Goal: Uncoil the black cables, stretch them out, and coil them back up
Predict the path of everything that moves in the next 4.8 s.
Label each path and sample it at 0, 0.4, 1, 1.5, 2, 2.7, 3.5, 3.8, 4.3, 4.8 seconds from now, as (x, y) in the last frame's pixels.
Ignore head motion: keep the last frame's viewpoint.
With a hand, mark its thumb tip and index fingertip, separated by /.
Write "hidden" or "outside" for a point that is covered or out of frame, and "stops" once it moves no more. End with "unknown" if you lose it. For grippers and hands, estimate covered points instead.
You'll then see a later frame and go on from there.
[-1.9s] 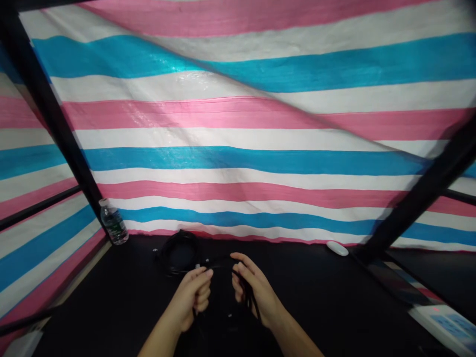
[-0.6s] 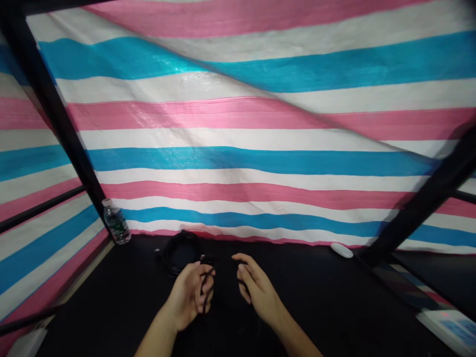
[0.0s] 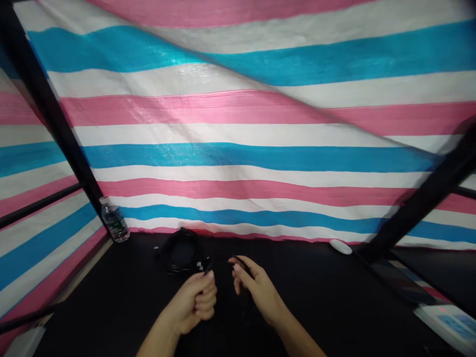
single black cable: (225, 283) (224, 283) (228, 289) (225, 288) (227, 293) (203, 261) (224, 263) (235, 267) (230, 269) (223, 278)
left hand: (213, 272)/(205, 293) (220, 279)/(219, 278) (219, 274)/(213, 292) (213, 267)/(210, 282) (215, 267)/(206, 284) (170, 252)/(169, 273) (206, 259)/(209, 280) (229, 280)/(232, 296) (219, 268)/(219, 267) (214, 265)/(207, 270)
right hand: (232, 265)/(227, 264) (235, 266)/(233, 276) (232, 276)/(233, 284) (238, 262)/(238, 275) (233, 272)/(229, 279) (286, 253)/(261, 245) (234, 263)/(241, 248) (252, 249)/(249, 248) (247, 255)/(243, 257) (235, 263)/(234, 250)

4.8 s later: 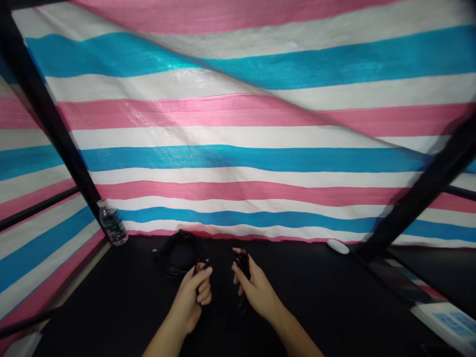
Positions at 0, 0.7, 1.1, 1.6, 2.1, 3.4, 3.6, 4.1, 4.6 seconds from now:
single black cable: (222, 280) (227, 289) (232, 281) (238, 297) (247, 259) (219, 281) (206, 269) (180, 248) (182, 249)
left hand: (212, 267)/(205, 272) (222, 277)/(216, 272) (212, 270)/(211, 264) (219, 277)/(218, 273) (208, 264)/(222, 272) (204, 260)/(200, 282) (196, 254)/(196, 263) (172, 243)/(167, 243) (174, 241)/(169, 241)
right hand: (233, 265)/(232, 251) (232, 267)/(235, 277) (243, 254)/(241, 264) (232, 271)/(236, 278) (260, 246)/(255, 251) (226, 265)/(228, 267) (215, 249)/(213, 248) (188, 239)/(194, 232) (194, 243)/(205, 233)

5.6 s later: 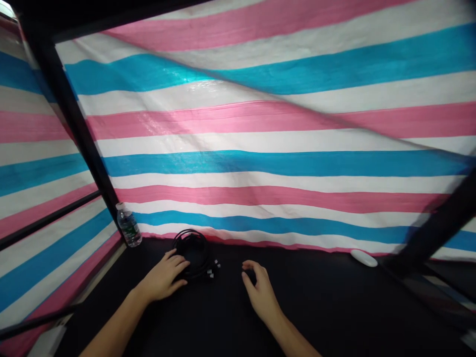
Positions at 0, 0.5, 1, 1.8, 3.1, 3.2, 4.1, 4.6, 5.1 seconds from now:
single black cable: (191, 251) (190, 252) (192, 251) (205, 260) (210, 265) (214, 265) (275, 264) (279, 264) (281, 264)
bundle of coiled black cables: (193, 259) (193, 259) (193, 259) (205, 265) (209, 270) (214, 271) (277, 274) stops
left hand: (186, 281)/(193, 266) (183, 263)/(189, 258) (189, 260)/(192, 246) (205, 252)/(197, 243) (191, 257)/(190, 247) (197, 261)/(196, 249) (269, 277)/(252, 255) (241, 272)/(239, 269) (232, 278)/(235, 283)
right hand: (245, 273)/(243, 265) (245, 274)/(242, 265) (243, 273)/(241, 266) (233, 284)/(229, 266) (227, 284)/(232, 267) (227, 283)/(236, 262) (287, 251)/(290, 247) (296, 246)/(307, 239) (257, 264)/(255, 258)

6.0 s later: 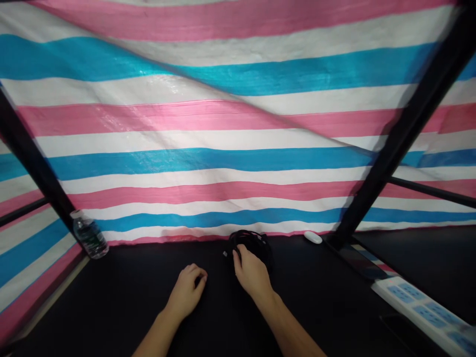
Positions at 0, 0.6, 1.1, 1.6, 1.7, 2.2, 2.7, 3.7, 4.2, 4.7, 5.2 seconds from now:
single black cable: (249, 252) (233, 260) (237, 270) (244, 275) (247, 277) (243, 273) (241, 266) (215, 275) (208, 265) (202, 302) (211, 313)
left hand: (207, 276)/(209, 281) (210, 263)/(211, 262) (213, 265)/(212, 258) (217, 270)/(217, 264) (220, 272)/(219, 264) (219, 270)/(220, 256) (231, 285)/(231, 283) (199, 258)/(199, 261) (182, 249)/(184, 261) (111, 275)/(115, 287) (104, 301)/(98, 286)
right hand: (236, 252)/(234, 250) (212, 281)/(204, 277) (267, 261)/(270, 266) (274, 268)/(277, 269) (276, 266)/(277, 266) (254, 278)/(254, 262) (254, 266)/(255, 273) (224, 258)/(226, 250) (226, 266)/(226, 269) (307, 259)/(305, 267) (311, 290)/(314, 283)

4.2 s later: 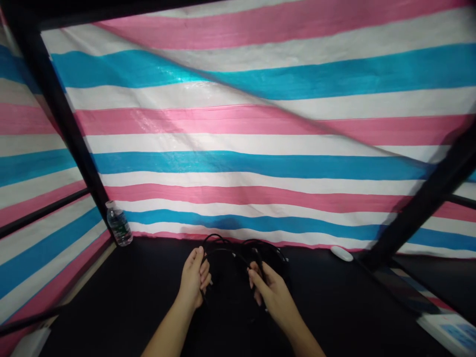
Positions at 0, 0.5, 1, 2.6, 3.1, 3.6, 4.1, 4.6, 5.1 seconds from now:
single black cable: (225, 268) (218, 306) (225, 320) (256, 257) (245, 288) (231, 330) (224, 321) (223, 314) (221, 316)
left hand: (203, 248)/(204, 260) (141, 263)/(142, 275) (132, 286)/(127, 272) (59, 275)/(53, 286) unknown
right hand: (247, 271)/(245, 274) (338, 278)/(333, 286) (339, 312)/(341, 305) unknown

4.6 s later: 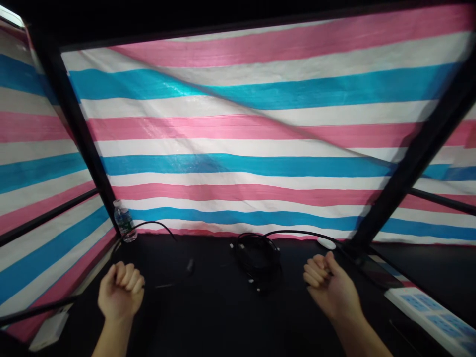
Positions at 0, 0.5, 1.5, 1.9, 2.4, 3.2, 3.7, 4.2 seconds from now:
single black cable: (223, 288) (221, 290) (209, 292) (194, 294) (208, 285) (215, 224) (225, 211) (233, 217)
left hand: (120, 266)/(117, 287) (114, 268)/(110, 290) (143, 253)/(149, 249) (160, 255)/(166, 251) (175, 250)/(174, 257) (209, 220)/(211, 227) (219, 219)/(216, 217) (217, 218)/(218, 221)
right hand: (322, 249)/(324, 271) (331, 251)/(339, 270) unknown

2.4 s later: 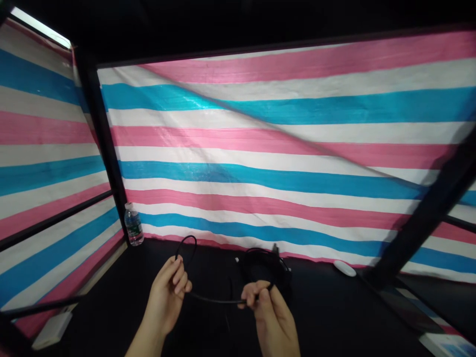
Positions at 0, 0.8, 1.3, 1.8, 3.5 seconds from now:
single black cable: (216, 300) (225, 235) (235, 223) (243, 229) (273, 252)
left hand: (183, 259)/(181, 265) (220, 230)/(221, 238) (228, 230)/(225, 227) (227, 229)/(227, 232) (243, 238)/(243, 251)
right hand: (261, 287)/(249, 297) (232, 238)/(225, 238) (251, 219)/(245, 219) (259, 222)/(258, 224) (268, 227)/(258, 236)

